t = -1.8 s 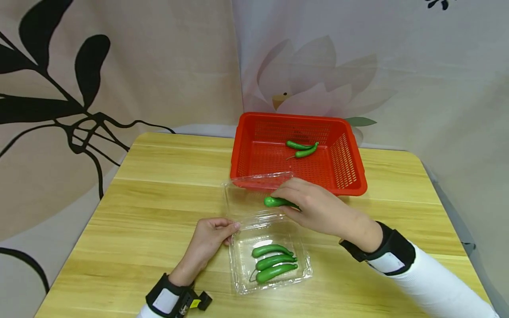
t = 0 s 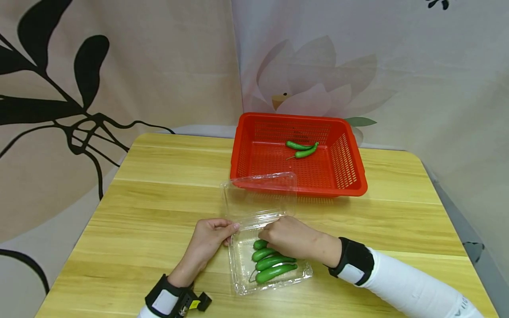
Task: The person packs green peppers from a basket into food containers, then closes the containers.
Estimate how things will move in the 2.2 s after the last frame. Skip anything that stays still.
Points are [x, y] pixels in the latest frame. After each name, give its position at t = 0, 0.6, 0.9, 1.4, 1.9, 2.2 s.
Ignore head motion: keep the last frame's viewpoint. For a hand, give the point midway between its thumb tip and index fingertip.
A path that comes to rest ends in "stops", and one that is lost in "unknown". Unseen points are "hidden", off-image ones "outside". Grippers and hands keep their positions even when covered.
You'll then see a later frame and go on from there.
right hand: [264, 246] [261, 233] [269, 209] [279, 163] [286, 136] [289, 130]

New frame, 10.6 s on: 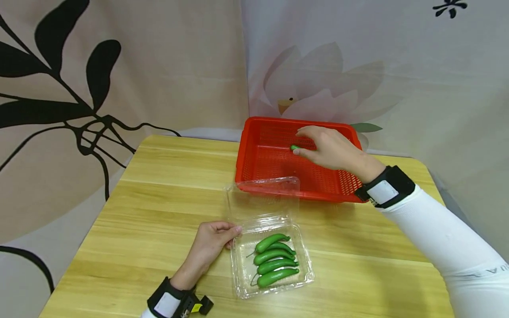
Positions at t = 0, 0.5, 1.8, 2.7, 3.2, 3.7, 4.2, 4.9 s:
green pepper: [295, 148] [295, 148] [297, 150] [303, 138] [308, 136] [309, 143] [312, 157] [295, 205]
right hand: [294, 145] [294, 143] [298, 154] [304, 146] [309, 144] [307, 149] [307, 162] [291, 209]

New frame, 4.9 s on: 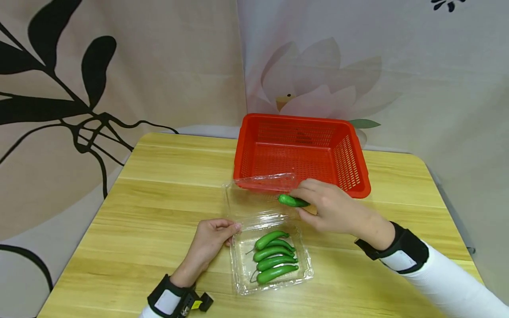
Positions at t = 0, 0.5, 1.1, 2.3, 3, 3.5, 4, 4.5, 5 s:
green pepper: [293, 201] [281, 240] [273, 256] [279, 256] [303, 256] stops
clear plastic clamshell container: [269, 245] [269, 245] [269, 245] [269, 245] [270, 245] [275, 243] [282, 240] [285, 238] [287, 241]
left hand: [237, 227] [237, 227] [238, 227] [238, 226] [240, 223] [245, 221] [253, 218] stops
right hand: [289, 206] [274, 242] [271, 254] [273, 249] [295, 224] [314, 200] [318, 184] [322, 191] [330, 213]

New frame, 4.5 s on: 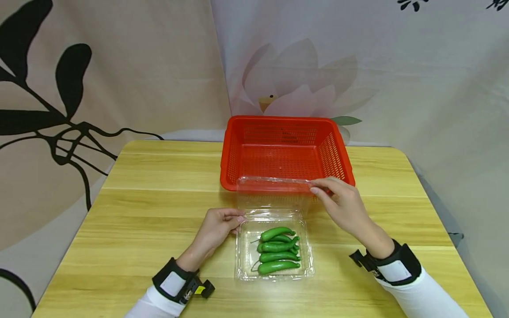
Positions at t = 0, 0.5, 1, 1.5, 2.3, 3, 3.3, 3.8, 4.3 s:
left hand: [242, 217] [242, 217] [243, 214] [242, 216] [245, 254] stops
right hand: [308, 189] [315, 209] [320, 231] [317, 252] [318, 259] [319, 253] [317, 246] [313, 256] [312, 262]

